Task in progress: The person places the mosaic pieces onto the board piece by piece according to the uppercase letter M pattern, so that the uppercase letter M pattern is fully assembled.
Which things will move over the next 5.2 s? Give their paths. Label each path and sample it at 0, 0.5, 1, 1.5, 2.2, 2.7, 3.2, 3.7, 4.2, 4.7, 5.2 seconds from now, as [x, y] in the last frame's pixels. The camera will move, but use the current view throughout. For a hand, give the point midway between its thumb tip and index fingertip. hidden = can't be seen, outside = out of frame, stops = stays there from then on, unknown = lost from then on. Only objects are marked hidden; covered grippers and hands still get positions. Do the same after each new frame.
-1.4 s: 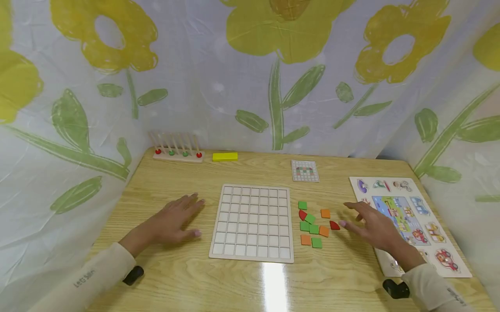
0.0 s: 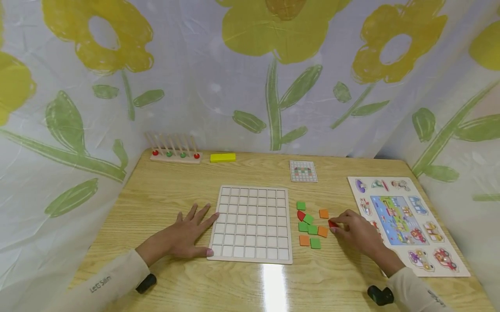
red quarter-circle mosaic piece: [301, 216] [301, 216] [301, 216] [301, 216] [301, 216] [300, 215] [299, 214] [299, 212] [299, 207] [289, 207] [281, 206]
right hand: [323, 224] [322, 222] [322, 222] [312, 216] [293, 215] [291, 214] [291, 215] [288, 212] [286, 207] [277, 208] [270, 207]

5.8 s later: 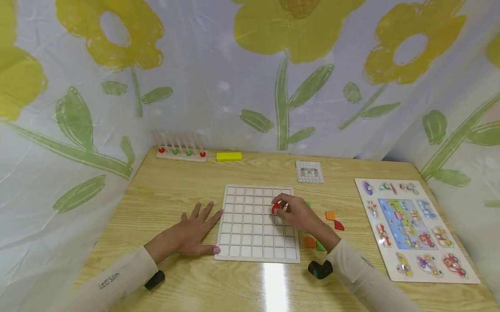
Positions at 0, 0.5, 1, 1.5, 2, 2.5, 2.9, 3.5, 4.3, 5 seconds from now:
red quarter-circle mosaic piece: [276, 207] [264, 207] [254, 205] [246, 205] [241, 207] stops
right hand: [267, 207] [256, 207] [248, 205] [241, 205] [235, 208] [235, 207] [234, 208] [234, 209] [262, 195] [294, 196]

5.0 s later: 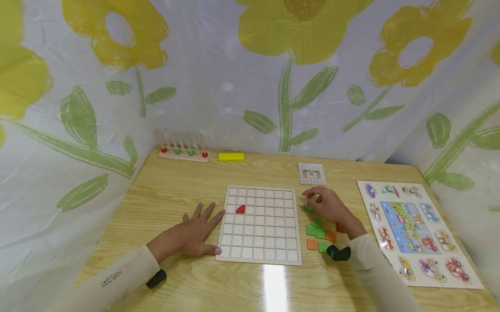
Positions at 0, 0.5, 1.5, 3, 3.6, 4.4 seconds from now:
green square mosaic piece: [307, 207] [307, 206] [308, 206] [302, 203] [299, 203] [296, 206]
right hand: [296, 198] [299, 203] [299, 205] [294, 202] [292, 202] [287, 206]

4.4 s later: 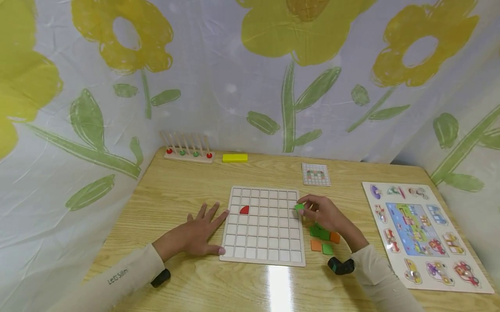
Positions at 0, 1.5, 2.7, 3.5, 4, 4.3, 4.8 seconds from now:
green square mosaic piece: [299, 207] [280, 218] [264, 213] [258, 210] [257, 208] stops
right hand: [291, 207] [273, 217] [258, 211] [252, 208] [250, 207] stops

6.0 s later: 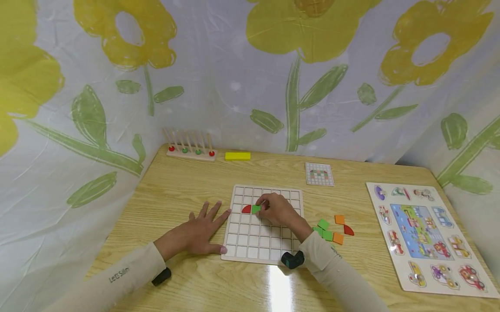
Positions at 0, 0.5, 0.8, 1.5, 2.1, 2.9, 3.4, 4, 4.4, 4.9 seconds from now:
right hand: [251, 209] [250, 209] [251, 208] [273, 212] [292, 219] [327, 211] stops

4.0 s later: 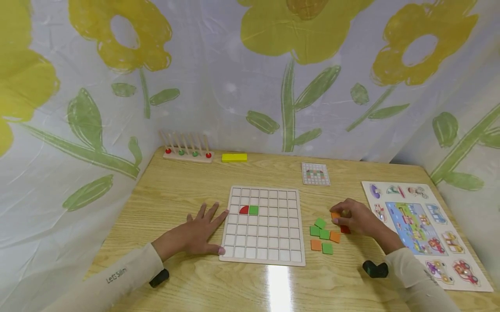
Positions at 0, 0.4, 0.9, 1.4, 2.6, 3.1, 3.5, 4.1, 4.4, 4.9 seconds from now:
orange square mosaic piece: [336, 216] [335, 216] [337, 214] [336, 210] [325, 206] [319, 205] [314, 205] [305, 203] [300, 206] [293, 207]
right hand: [324, 215] [324, 215] [325, 213] [321, 210] [314, 207] [309, 205] [303, 205] [295, 204] [291, 206] [285, 207]

